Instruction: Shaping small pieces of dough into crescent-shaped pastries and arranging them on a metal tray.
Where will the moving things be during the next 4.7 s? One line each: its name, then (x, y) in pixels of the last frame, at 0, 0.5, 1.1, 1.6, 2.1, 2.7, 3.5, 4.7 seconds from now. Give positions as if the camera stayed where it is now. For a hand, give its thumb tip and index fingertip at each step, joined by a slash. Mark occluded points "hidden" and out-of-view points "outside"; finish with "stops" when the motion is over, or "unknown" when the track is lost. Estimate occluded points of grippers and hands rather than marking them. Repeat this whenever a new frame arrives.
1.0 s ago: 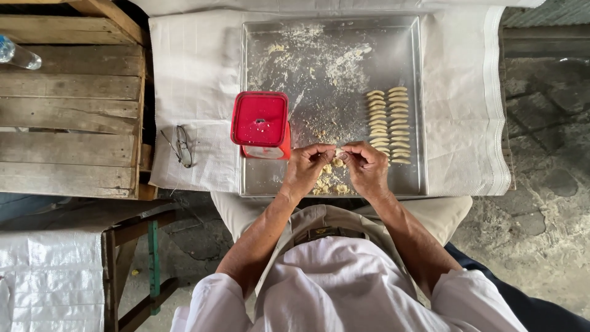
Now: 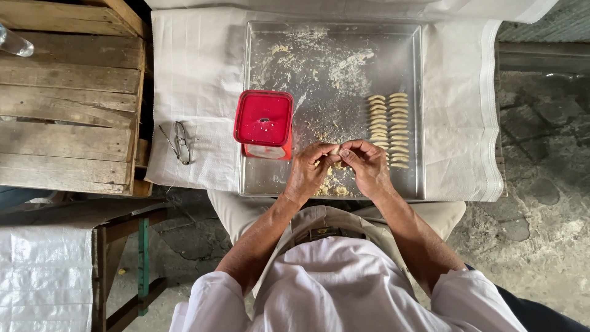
small pale dough piece: (336, 150) (336, 154) hidden hidden (337, 138) (320, 142) (401, 164) (400, 167)
left hand: (338, 153)/(338, 143) (340, 156)/(339, 146) (306, 123)/(311, 98) (322, 122)/(357, 92) (297, 114)/(330, 95) (287, 111)/(322, 85) (282, 142)/(316, 129) (315, 173)/(317, 161)
right hand: (341, 149)/(340, 148) (347, 157)/(345, 152) (332, 165)/(324, 156) (326, 158)/(325, 84) (362, 98)/(360, 61) (351, 111)/(338, 83) (408, 168)/(408, 164) (346, 170)/(343, 170)

